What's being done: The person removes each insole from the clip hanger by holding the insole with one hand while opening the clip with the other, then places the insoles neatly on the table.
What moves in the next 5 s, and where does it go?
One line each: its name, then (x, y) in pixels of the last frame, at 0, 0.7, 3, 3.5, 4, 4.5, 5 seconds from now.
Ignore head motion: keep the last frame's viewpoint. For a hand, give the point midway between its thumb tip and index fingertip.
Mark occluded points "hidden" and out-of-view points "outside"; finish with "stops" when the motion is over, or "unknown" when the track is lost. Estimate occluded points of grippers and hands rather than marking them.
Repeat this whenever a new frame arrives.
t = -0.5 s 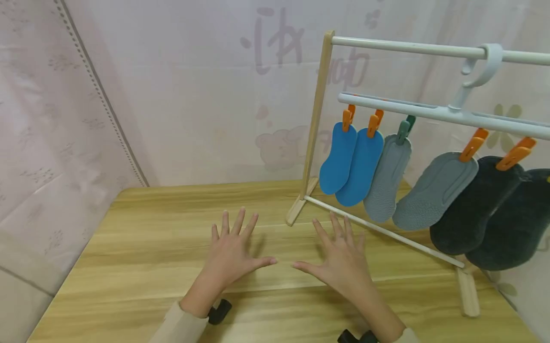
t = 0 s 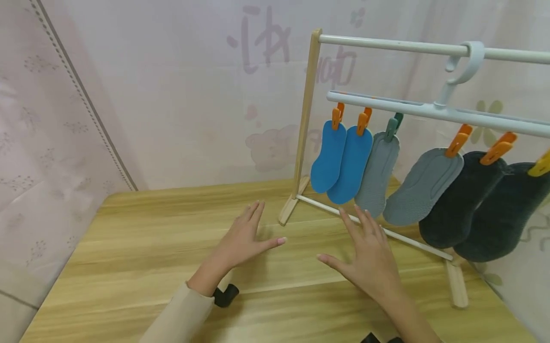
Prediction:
wooden drying rack with white rails: (412, 152) (412, 152) (425, 159) (425, 158) (426, 157) (426, 154) (422, 151)
yellow clip: (541, 166) (541, 166) outside outside stops
left hand: (283, 219) (287, 162) (311, 142) stops
right hand: (338, 233) (453, 207) unknown

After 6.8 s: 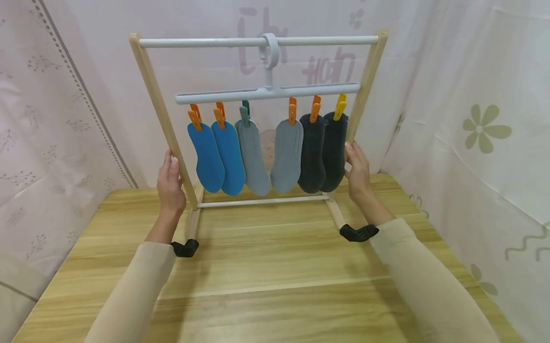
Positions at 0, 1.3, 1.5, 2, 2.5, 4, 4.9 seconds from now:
left hand: (182, 154) (181, 154) (181, 154) (197, 164) (282, 199) (338, 188) (340, 193)
right hand: (361, 142) (357, 143) (359, 143) (364, 136) (364, 109) (348, 102) (349, 103)

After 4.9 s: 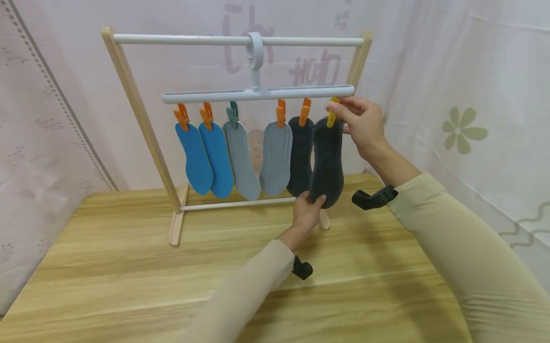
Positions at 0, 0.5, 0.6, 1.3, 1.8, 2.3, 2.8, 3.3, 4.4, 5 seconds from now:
dark grey insole: (327, 163) (326, 169) (326, 170) (326, 178) (323, 211) (317, 231) (317, 234) stops
left hand: (332, 194) (333, 201) (333, 202) (334, 206) (332, 236) (327, 247) (328, 250) (324, 258) (313, 200) (310, 189)

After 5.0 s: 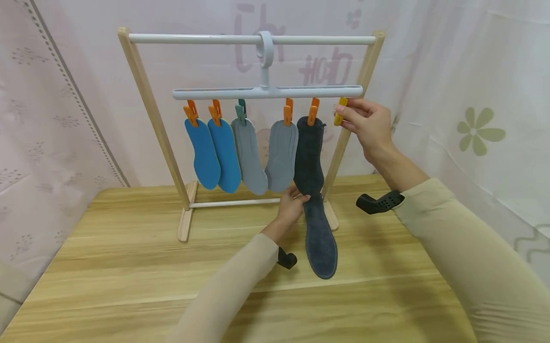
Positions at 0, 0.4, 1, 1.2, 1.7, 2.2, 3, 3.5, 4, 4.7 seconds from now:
dark grey insole: (308, 157) (310, 162) (314, 165) (315, 165) (313, 167) (312, 168) (308, 170) (306, 178) (298, 203) (295, 226)
left hand: (313, 189) (321, 190) (326, 194) (327, 195) (324, 196) (324, 198) (320, 201) (316, 208) (311, 227) (308, 245)
right hand: (347, 105) (345, 106) (354, 99) (369, 94) (336, 117) (325, 103) (318, 105) stops

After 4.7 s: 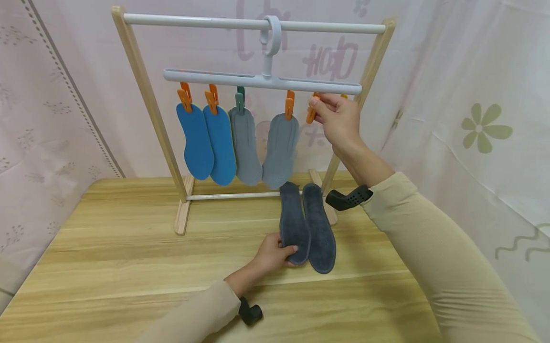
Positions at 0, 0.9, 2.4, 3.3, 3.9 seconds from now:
left hand: (307, 245) (295, 261) (293, 202) (280, 182) (288, 188)

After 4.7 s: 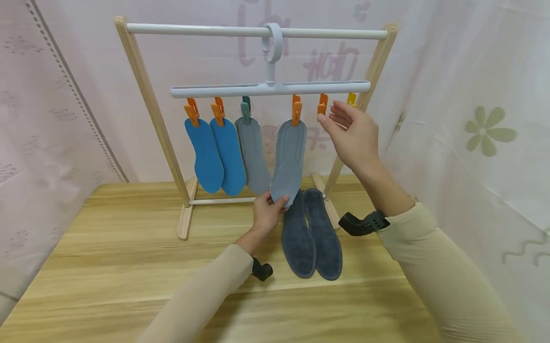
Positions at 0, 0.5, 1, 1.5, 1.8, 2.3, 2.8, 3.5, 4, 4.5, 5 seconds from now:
light grey insole: (289, 164) (289, 165) (289, 164) (289, 164) (288, 165) (289, 166) (291, 181) (281, 219) (271, 225) stops
left hand: (294, 194) (295, 195) (296, 195) (296, 196) (295, 196) (297, 200) (299, 216) (291, 248) (281, 251) (278, 259) (271, 263)
right hand: (333, 108) (312, 109) (306, 103) (302, 100) stops

